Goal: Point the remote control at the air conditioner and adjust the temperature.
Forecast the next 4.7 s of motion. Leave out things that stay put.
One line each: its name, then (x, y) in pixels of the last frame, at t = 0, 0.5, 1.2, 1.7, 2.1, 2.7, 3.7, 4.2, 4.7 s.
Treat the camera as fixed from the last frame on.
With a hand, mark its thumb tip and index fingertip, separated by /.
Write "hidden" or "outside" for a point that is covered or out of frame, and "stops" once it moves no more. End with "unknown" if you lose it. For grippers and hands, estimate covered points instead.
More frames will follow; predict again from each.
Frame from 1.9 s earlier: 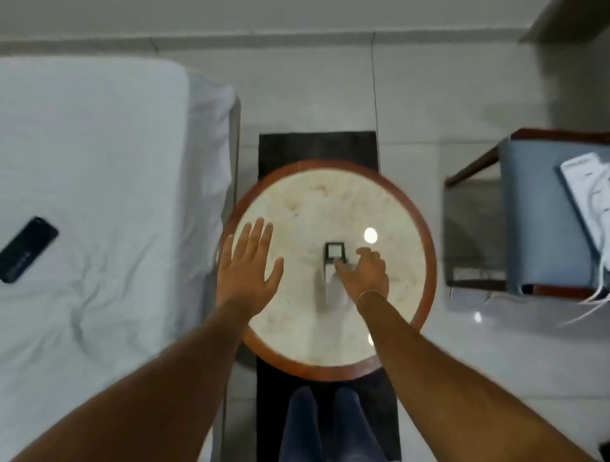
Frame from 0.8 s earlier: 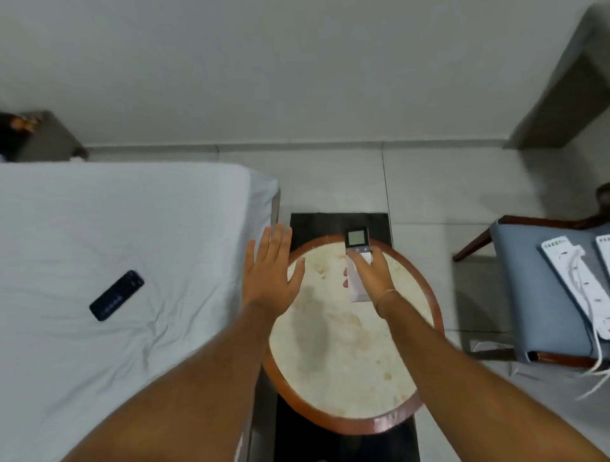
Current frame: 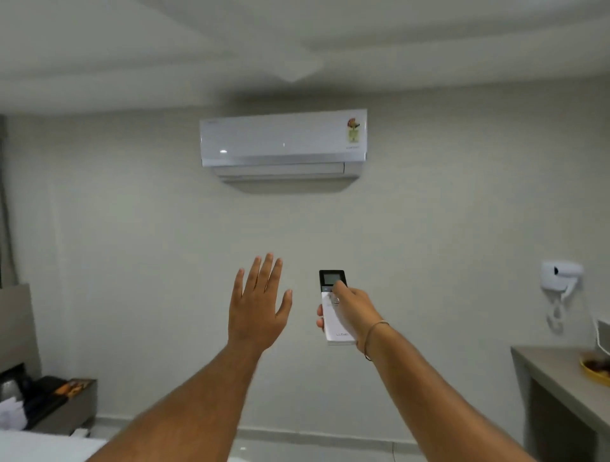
white air conditioner remote with black top: (335, 306) (337, 287) (342, 282) (344, 278) (345, 277) (346, 270) stops
left hand: (285, 290)/(275, 259) (286, 262)/(276, 229) (287, 255)/(275, 222) (290, 254)/(277, 221) (290, 254)/(277, 221) stops
right hand: (335, 292)/(325, 302) (337, 269)/(325, 281) (341, 263)/(330, 275) (343, 259)/(333, 270) (343, 260)/(334, 270) (345, 250)/(334, 255) stops

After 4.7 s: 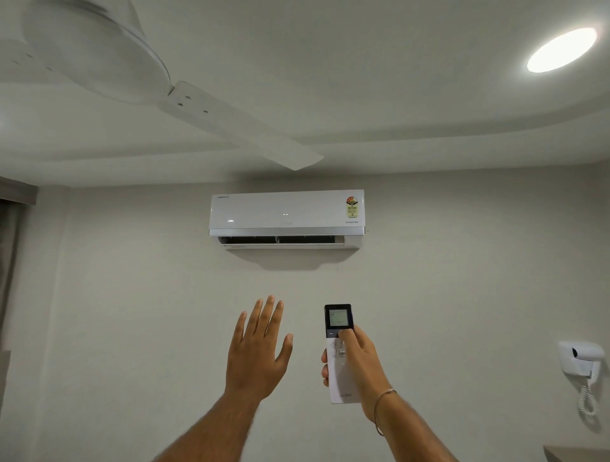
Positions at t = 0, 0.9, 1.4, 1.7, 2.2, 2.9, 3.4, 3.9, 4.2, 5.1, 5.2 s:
right hand: (339, 332)/(329, 336) (344, 335)/(329, 349) (341, 345)/(330, 341) (340, 346)/(331, 344) stops

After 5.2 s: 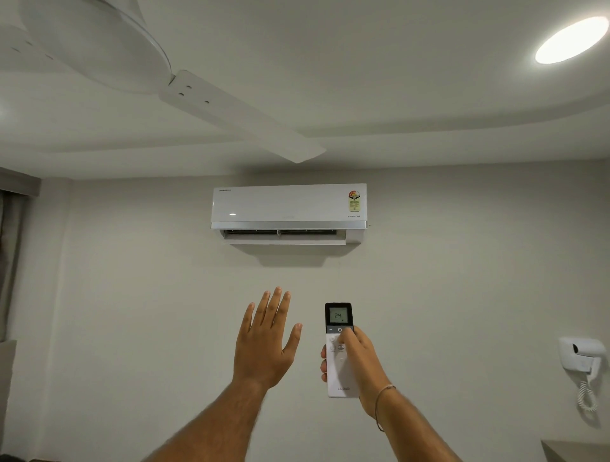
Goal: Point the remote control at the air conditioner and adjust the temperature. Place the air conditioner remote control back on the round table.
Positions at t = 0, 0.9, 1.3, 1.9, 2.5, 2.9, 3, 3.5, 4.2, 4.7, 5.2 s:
white air conditioner remote with black top: (341, 350) (339, 347) (339, 347) (340, 347) (341, 348) (340, 343) (340, 342) (339, 347) outside outside outside
left hand: (296, 325)/(285, 293) (292, 324)/(280, 292) (292, 324)/(280, 292) (293, 324)/(282, 290) (296, 324)/(285, 292) (296, 318)/(284, 286) (296, 317)/(284, 284) (295, 322)/(283, 291) outside/(292, 435) outside outside
right hand: (339, 337)/(329, 338) (337, 333)/(328, 335) (337, 335)/(327, 336) (344, 334)/(325, 348) (340, 330)/(330, 335) (338, 325)/(329, 328) (337, 323)/(328, 326) (336, 329)/(327, 332) outside outside outside

